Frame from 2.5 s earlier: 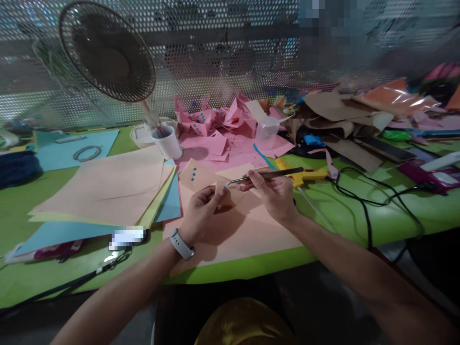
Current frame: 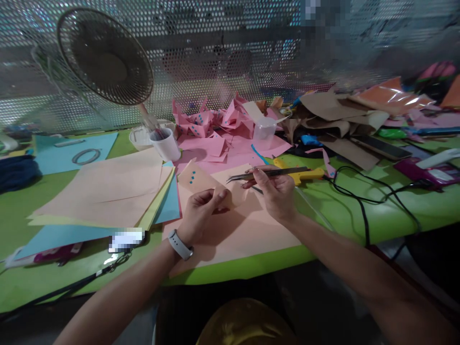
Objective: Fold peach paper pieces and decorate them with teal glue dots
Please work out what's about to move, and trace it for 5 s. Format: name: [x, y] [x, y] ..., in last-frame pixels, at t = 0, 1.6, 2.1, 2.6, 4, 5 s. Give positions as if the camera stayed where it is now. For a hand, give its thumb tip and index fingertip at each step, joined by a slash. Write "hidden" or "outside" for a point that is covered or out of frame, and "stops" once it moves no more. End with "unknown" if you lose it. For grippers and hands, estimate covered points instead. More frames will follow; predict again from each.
folded peach paper with teal dots: [204, 182] [186, 178] [189, 177] [188, 174] [193, 175] [193, 175]
metal tweezers: [267, 173] [246, 207] stops
yellow hot glue gun: [295, 174] [287, 171] [303, 156] [248, 173] [238, 188] [237, 187]
left hand: [227, 192]/[227, 196] [207, 182]/[199, 185] [208, 182]/[205, 178] [209, 181]/[206, 187] [212, 183]/[215, 184] [213, 183]/[214, 187]
right hand: [253, 169]/[250, 174] [291, 178]/[275, 167] [309, 167]/[305, 152] [246, 186]/[248, 182] [240, 201]/[235, 196] [239, 201]/[239, 197]

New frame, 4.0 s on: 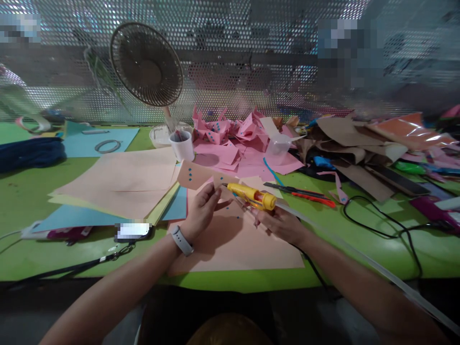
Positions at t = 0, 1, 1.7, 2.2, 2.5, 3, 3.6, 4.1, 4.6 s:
folded peach paper with teal dots: [207, 178] [208, 179] [198, 175] stops
metal tweezers: [250, 212] [250, 212] [250, 212] [250, 212] [255, 217] [272, 197] [258, 215] [271, 202] [262, 197]
yellow hot glue gun: [255, 198] [254, 197] [295, 180] [300, 194] stops
left hand: [225, 189]/[226, 191] [226, 190]/[225, 193] [218, 184]/[215, 187] [216, 183]/[213, 186] [215, 183]/[212, 184] [214, 183]/[213, 185] [214, 182]/[215, 182] [214, 182]/[213, 182] [213, 182]/[211, 179]
right hand: [249, 211]/[244, 205] [249, 211]/[248, 207] [292, 195]/[292, 182] [304, 203]/[297, 196] [265, 222]/[268, 224] [283, 187]/[279, 183] [254, 198]/[255, 201] [252, 194]/[250, 190] [249, 194]/[247, 190]

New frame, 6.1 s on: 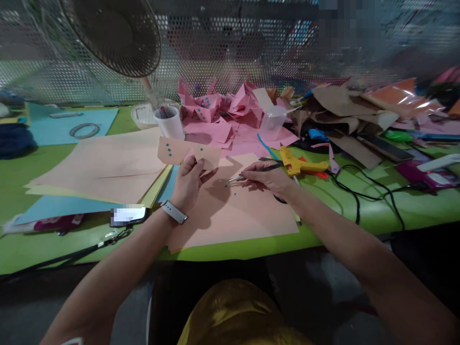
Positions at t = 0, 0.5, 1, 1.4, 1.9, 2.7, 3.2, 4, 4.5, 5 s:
metal tweezers: [255, 173] [256, 174] [256, 174] [256, 174] [256, 174] [257, 173] [258, 171] [268, 173] [282, 165] [256, 169]
right hand: [238, 174]/[242, 175] [238, 175]/[242, 174] [239, 174]/[244, 171] [238, 174]/[244, 173] [239, 176]/[244, 174] [239, 174]/[243, 171] [242, 170]/[247, 169] [253, 166]/[245, 178] [259, 172]/[257, 162] [236, 175]/[241, 176]

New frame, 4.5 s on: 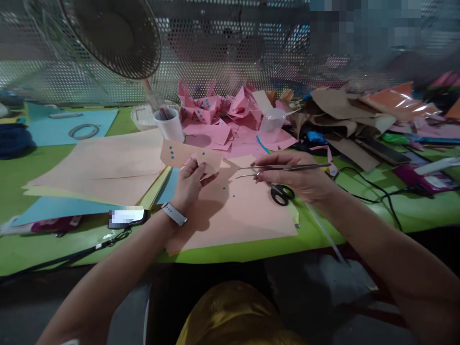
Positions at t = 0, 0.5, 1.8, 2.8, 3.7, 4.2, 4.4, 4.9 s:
folded peach paper with teal dots: [190, 156] [190, 155] [191, 157] [192, 156] [205, 165] stops
metal tweezers: [280, 169] [255, 172] [251, 175] [251, 174] [265, 169] [263, 173] stops
small teal dot: [224, 188] [224, 188] [224, 188] [225, 187] [228, 171] [227, 174] stops
left hand: [209, 163]/[207, 165] [208, 161]/[205, 168] [210, 164]/[211, 162] [211, 164]/[211, 163] [224, 174]/[222, 174] [229, 178]/[229, 179] stops
right hand: [257, 175]/[255, 165] [235, 177]/[240, 178] [232, 187]/[228, 182] [232, 186]/[229, 181] [240, 173]/[237, 168] [238, 178]/[234, 172] [238, 179]/[233, 172] [240, 176]/[237, 171]

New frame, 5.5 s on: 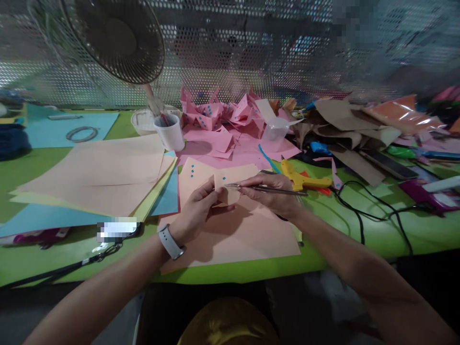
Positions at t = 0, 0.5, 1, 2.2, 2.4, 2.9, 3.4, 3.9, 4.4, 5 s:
folded peach paper with teal dots: [207, 177] [207, 177] [207, 176] [211, 175] [217, 172] stops
metal tweezers: [264, 190] [265, 189] [268, 185] [271, 186] [274, 185] [276, 185] [277, 185] stops
left hand: [229, 190]/[229, 189] [229, 190]/[225, 193] [229, 189]/[233, 184] [232, 190]/[231, 188] [233, 192]/[233, 188] [234, 195]/[234, 189] stops
right hand: [241, 191]/[238, 188] [240, 189]/[239, 185] [242, 186]/[242, 180] [244, 188]/[244, 175] stops

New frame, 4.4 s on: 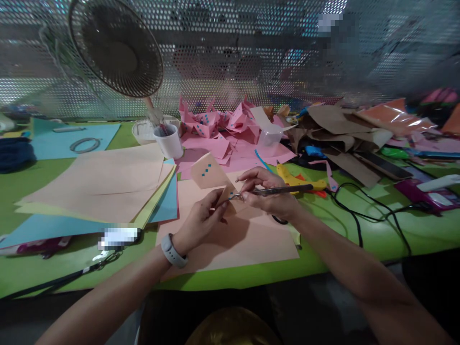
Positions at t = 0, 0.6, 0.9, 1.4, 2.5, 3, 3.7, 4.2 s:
metal tweezers: [273, 192] [273, 192] [273, 192] [274, 193] [265, 189] [260, 200] stops
right hand: [241, 197]/[239, 181] [242, 196]/[240, 182] [243, 196]/[240, 183] [243, 197]/[240, 183] [235, 182]/[230, 177] [230, 196]/[229, 183] [230, 197]/[230, 186] [229, 200]/[229, 187]

